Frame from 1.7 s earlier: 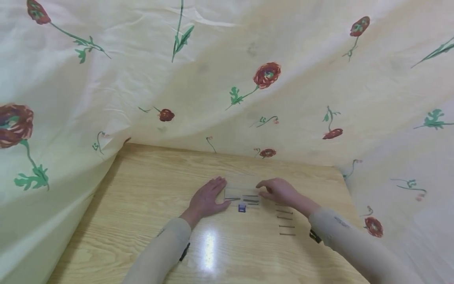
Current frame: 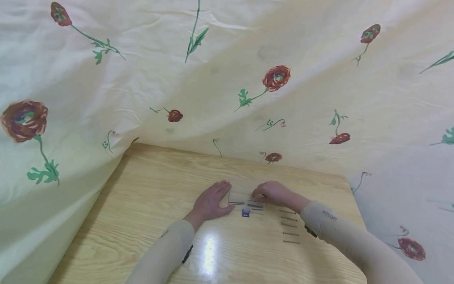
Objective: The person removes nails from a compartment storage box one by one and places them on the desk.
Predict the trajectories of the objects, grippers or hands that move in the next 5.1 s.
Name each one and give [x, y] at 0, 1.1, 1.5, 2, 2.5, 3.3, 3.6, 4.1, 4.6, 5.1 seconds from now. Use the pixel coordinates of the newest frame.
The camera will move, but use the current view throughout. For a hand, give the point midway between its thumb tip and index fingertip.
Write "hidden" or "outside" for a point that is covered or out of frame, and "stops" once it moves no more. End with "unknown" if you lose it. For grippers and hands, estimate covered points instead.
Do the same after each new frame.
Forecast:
dark metal nail: [255, 201] [254, 198] [254, 197] [253, 198] [255, 198] [287, 206] [292, 226] [292, 246] stops
right hand: [261, 199] [261, 197] [260, 197] [261, 199] [260, 198] [294, 209] [299, 229] [297, 248] [299, 249] [295, 238]

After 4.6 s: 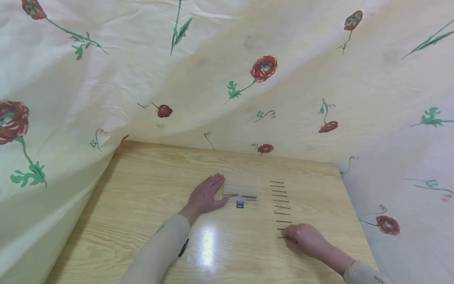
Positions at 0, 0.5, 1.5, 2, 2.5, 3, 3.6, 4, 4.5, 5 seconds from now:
right hand: [292, 238] [288, 228] [246, 192] [241, 193] [237, 193] [237, 190] [238, 191] [237, 190] [239, 188] [238, 193]

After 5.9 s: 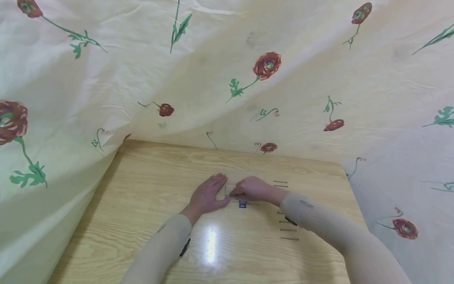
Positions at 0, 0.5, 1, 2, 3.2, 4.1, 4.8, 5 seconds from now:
dark metal nail: [233, 195] [233, 196] [234, 196] [276, 214] [289, 244] stops
right hand: [240, 198] [241, 198] [242, 198] [284, 216] [299, 246] [253, 195] [243, 199] [242, 199]

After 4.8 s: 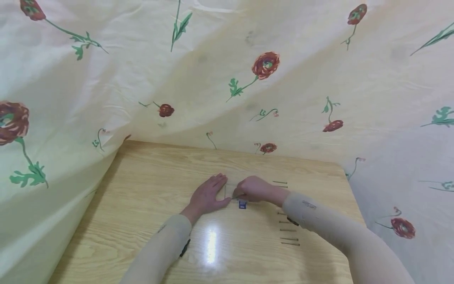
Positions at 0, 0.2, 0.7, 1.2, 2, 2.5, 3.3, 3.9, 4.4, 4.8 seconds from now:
dark metal nail: [234, 197] [234, 197] [234, 196] [234, 195] [267, 195] [284, 221] [287, 244] stops
right hand: [243, 198] [242, 198] [241, 199] [242, 198] [275, 197] [292, 235] [296, 246] [293, 241] [274, 202] [262, 195]

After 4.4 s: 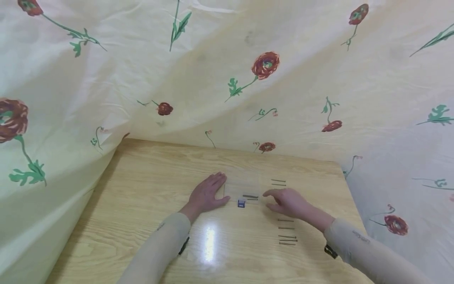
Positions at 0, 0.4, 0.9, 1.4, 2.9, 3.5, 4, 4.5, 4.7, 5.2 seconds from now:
dark metal nail: [250, 196] [250, 196] [249, 195] [249, 195] [253, 190] [278, 217] [284, 243] [288, 250] stops
right hand: [273, 202] [261, 195] [257, 197] [257, 198] [262, 192] [287, 219] [293, 245] [296, 252] stops

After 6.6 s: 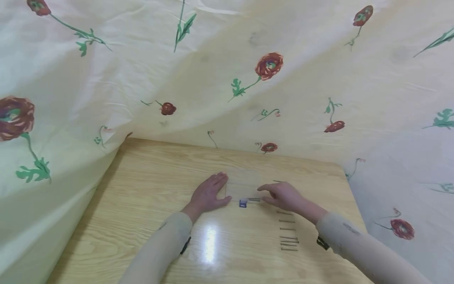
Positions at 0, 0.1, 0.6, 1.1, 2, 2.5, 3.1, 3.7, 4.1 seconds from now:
dark metal nail: [254, 199] [254, 199] [254, 199] [254, 200] [253, 198] [254, 198] [261, 192] [289, 223] [290, 246]
right hand: [268, 195] [264, 195] [260, 198] [260, 200] [260, 200] [260, 200] [270, 194] [297, 226] [298, 248]

